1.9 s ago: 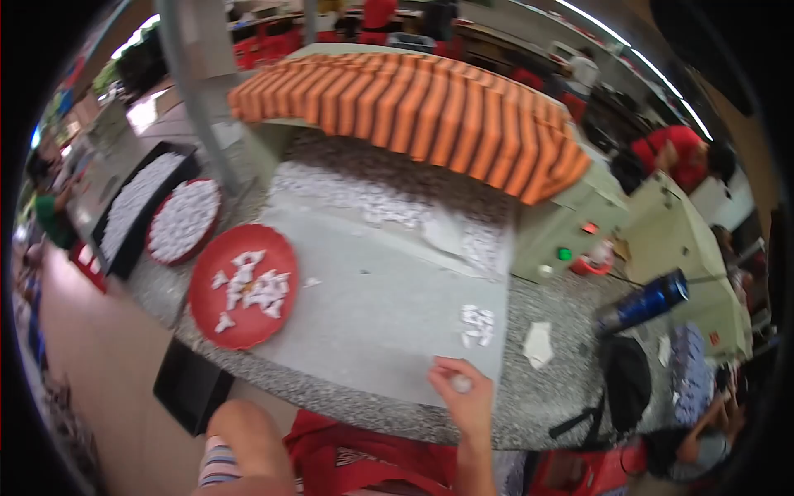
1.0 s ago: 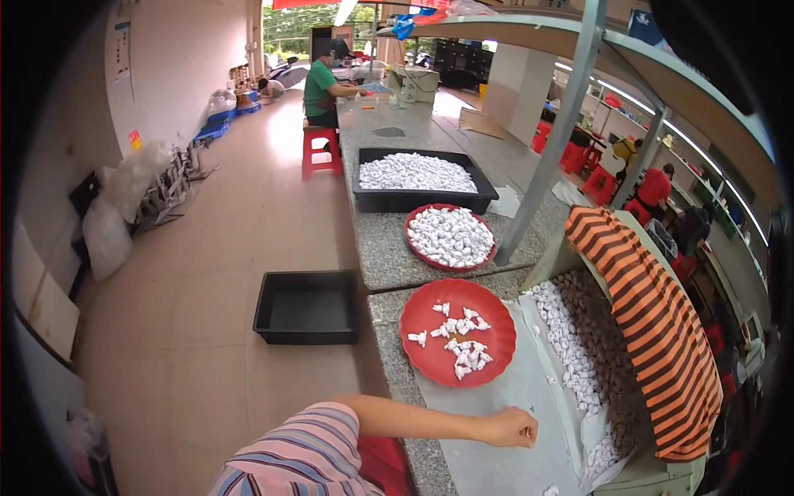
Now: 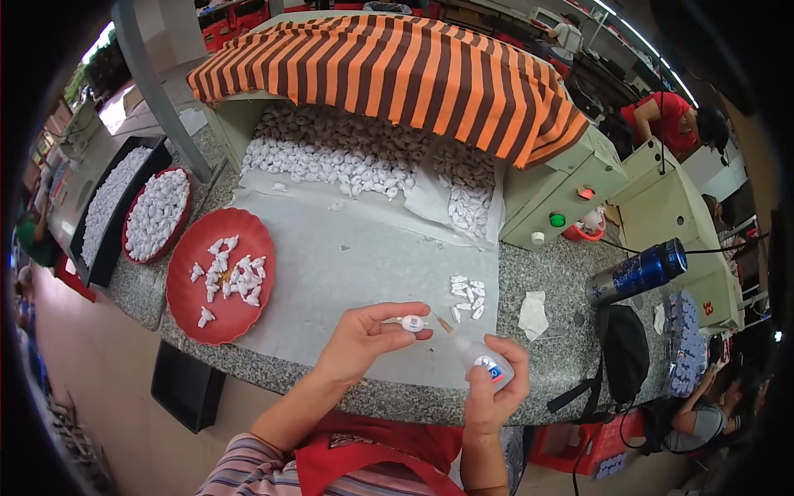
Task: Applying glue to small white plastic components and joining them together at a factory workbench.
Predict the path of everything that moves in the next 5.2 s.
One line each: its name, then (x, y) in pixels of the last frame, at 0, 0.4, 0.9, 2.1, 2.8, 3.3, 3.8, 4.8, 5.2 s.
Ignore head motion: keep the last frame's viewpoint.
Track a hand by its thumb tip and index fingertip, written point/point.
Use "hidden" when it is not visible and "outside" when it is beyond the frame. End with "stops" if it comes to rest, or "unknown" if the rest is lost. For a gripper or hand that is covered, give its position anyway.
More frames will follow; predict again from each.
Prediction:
small translucent glue bottle: (484, 363) (461, 394) (455, 394) (448, 379) hidden hidden hidden hidden (527, 333)
white rounded plastic body: (412, 324) (409, 327) (405, 332) (397, 315) (397, 317) (398, 319) hidden hidden (369, 301)
right hand: (473, 365)/(490, 339) (445, 387)/(460, 366) (440, 393)/(452, 370) (432, 372)/(446, 354) (476, 327)/(463, 308) (461, 353)/(459, 335) unknown

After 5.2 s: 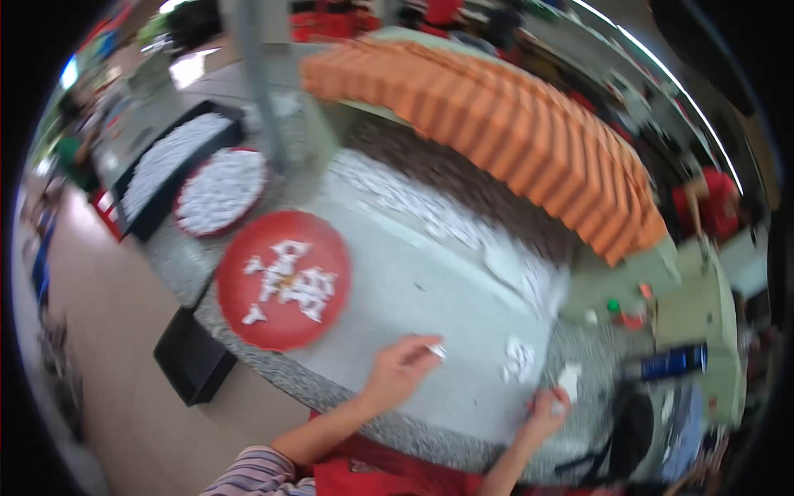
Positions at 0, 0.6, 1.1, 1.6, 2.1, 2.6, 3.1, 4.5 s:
small translucent glue bottle: (557, 407) (506, 382) (528, 434) (511, 452) (513, 452) (548, 390) hidden (528, 421)
white rounded plastic body: (437, 351) (474, 377) (476, 375) (480, 382) (481, 383) (475, 359) hidden (482, 383)
left hand: (434, 358)/(438, 338) (468, 379)/(476, 356) (469, 381)/(478, 358) (474, 389)/(480, 366) (475, 392)/(481, 369) (467, 367)/(472, 344) (477, 374)/(479, 354) (476, 390)/(485, 371)
right hand: (545, 391)/(554, 388) (503, 381)/(510, 377) (516, 428)/(538, 407) (502, 446)/(520, 429) (499, 443)/(521, 427) (538, 387)/(542, 379) (498, 376)/(514, 363) (502, 405)/(511, 395)

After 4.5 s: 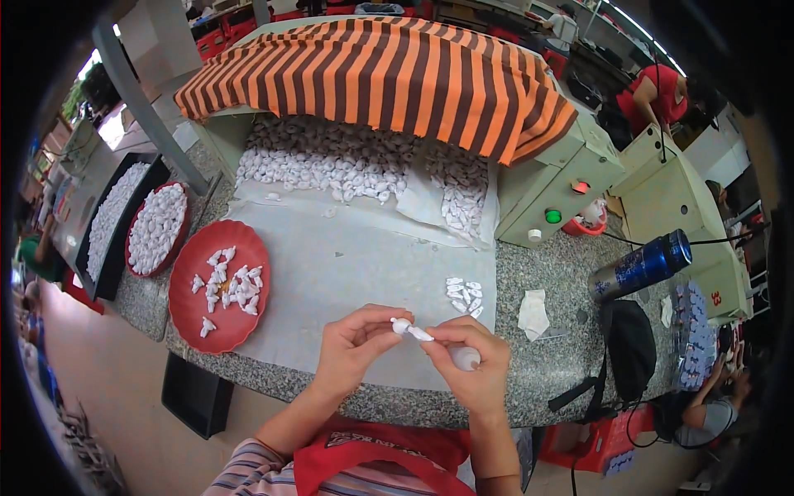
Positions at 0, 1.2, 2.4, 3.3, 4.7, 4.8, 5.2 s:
small translucent glue bottle: (465, 357) (450, 308) (446, 323) (491, 313) (497, 358) (504, 354) (511, 349)
left hand: (397, 335)/(400, 312) (396, 322)/(410, 326) (356, 158)/(339, 131) (361, 153)/(357, 138) (484, 168)/(480, 141) (487, 159)/(481, 132) (470, 273)/(462, 260)
right hand: (428, 345)/(433, 332) (419, 317)/(424, 317) (424, 319)/(429, 306) (468, 301)/(473, 295) (480, 351)/(486, 340) (484, 348)/(490, 337) (493, 344)/(499, 334)

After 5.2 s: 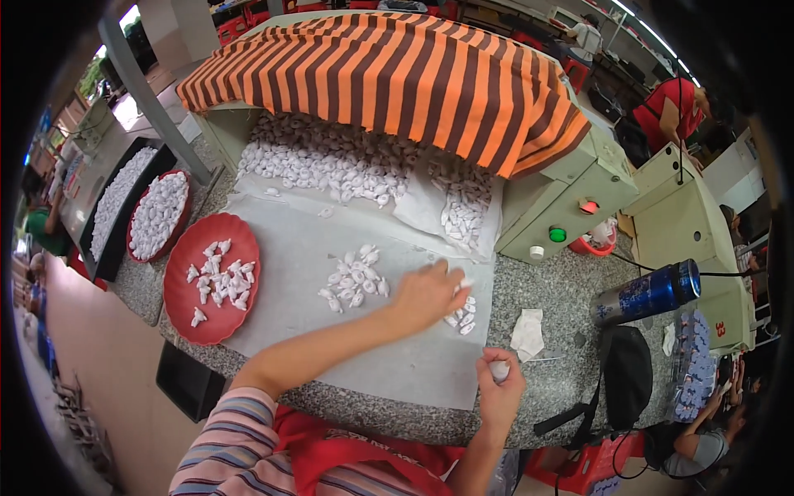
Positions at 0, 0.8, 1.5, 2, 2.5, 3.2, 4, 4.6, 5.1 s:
small translucent glue bottle: (499, 370) (473, 363) (428, 418) (420, 418) (425, 420) (421, 419) (414, 314) (432, 367) (425, 369)
handful of white slender plastic pieces: (459, 288) (442, 313) stops
white rounded plastic body: hidden (386, 316) (385, 338) (381, 339) (379, 340) (378, 338) (338, 305) (375, 336) (379, 338)
left hand: (463, 286)/(457, 272) (373, 309)/(394, 292) (374, 341)/(385, 316) (370, 343)/(380, 322) (369, 346)/(375, 325) (370, 347)/(373, 325) (329, 310)/(336, 287) (368, 343)/(375, 318) (374, 347)/(379, 328)
right hand: (480, 362)/(487, 353) (458, 370)/(484, 345) (411, 414)/(429, 392) (404, 407)/(422, 388) (407, 405)/(427, 388) (406, 409)/(421, 388) (409, 319)/(421, 308) (396, 356)/(403, 343) (393, 355)/(399, 347)

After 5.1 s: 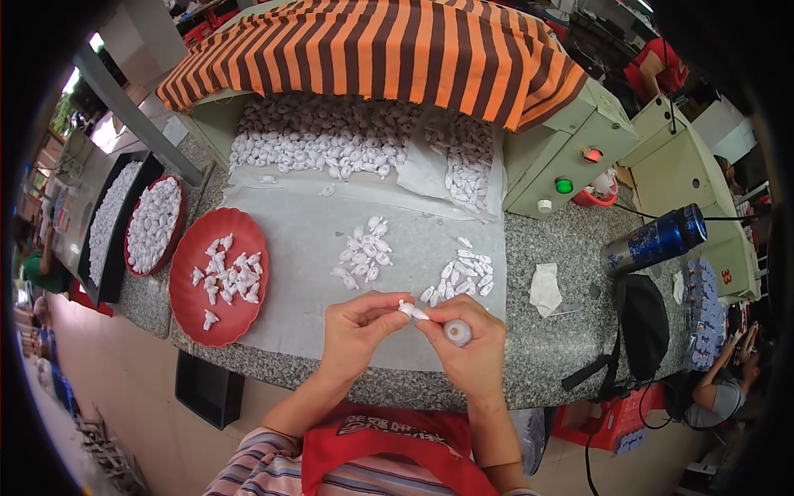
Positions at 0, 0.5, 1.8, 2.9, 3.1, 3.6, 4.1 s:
small translucent glue bottle: (458, 332) (451, 323) (480, 337) (440, 316) (452, 318) (481, 318) (480, 321)
white rounded plastic body: (407, 308) (409, 305) (405, 313) (271, 268) hidden hidden hidden
white slender plastic piece: (419, 315) (418, 309) (409, 319) (275, 264) hidden hidden hidden
white rounded plastic body: hidden hidden hidden hidden hidden (384, 268) (406, 296)
left hand: (403, 317)/(406, 297) (401, 309)/(403, 290) (389, 294)/(411, 293) (285, 290)/(277, 270) (310, 273)/(307, 260) (391, 273)/(391, 258) (403, 303)/(404, 279)
right hand: (423, 322)/(430, 313) (420, 315)/(429, 307) (447, 326)/(454, 316) (405, 321)/(412, 297) (418, 318)/(427, 293) (460, 322)/(483, 290) (467, 326)/(487, 302)

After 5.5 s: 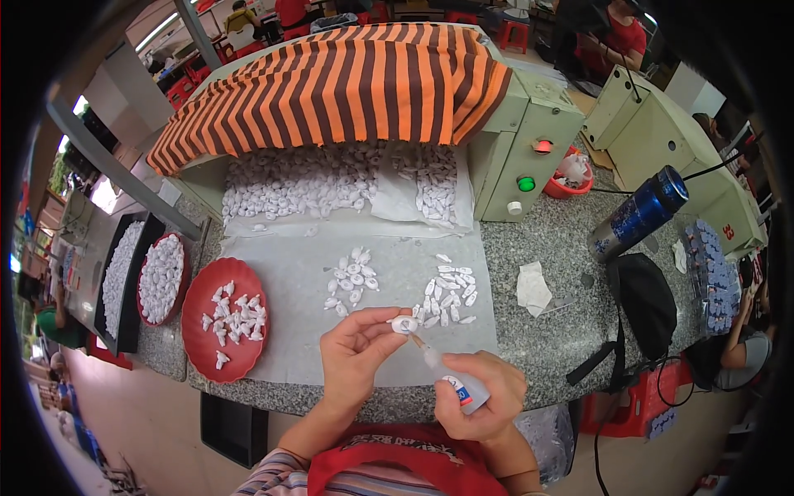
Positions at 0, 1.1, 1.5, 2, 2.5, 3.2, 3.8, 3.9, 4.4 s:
small translucent glue bottle: (462, 387) (458, 384) (426, 312) (453, 341) (445, 366) (412, 300) (411, 297) (409, 300) (424, 300)
white rounded plastic body: (404, 325) (395, 322) (356, 307) (382, 320) (394, 338) (385, 328) (395, 329) (395, 331) (374, 319)
white slender plastic piece: hidden hidden hidden (408, 329) (403, 343) (383, 321) (391, 321) (389, 322) (367, 315)
left hand: (400, 336)/(394, 310) (391, 334)/(385, 308) (355, 319)/(347, 292) (377, 330)/(375, 305) (389, 347)/(391, 322) (374, 324)/(384, 320) (378, 312)/(399, 310) (372, 309)/(399, 310) (352, 306)/(373, 307)
right hand: (442, 379)/(452, 356) (441, 375)/(450, 352) (415, 312)/(421, 302) (416, 335)/(420, 323) (408, 353)/(414, 344) (392, 319)/(399, 313) (386, 311)/(389, 311) (386, 310)/(389, 312) (394, 307)/(395, 302)

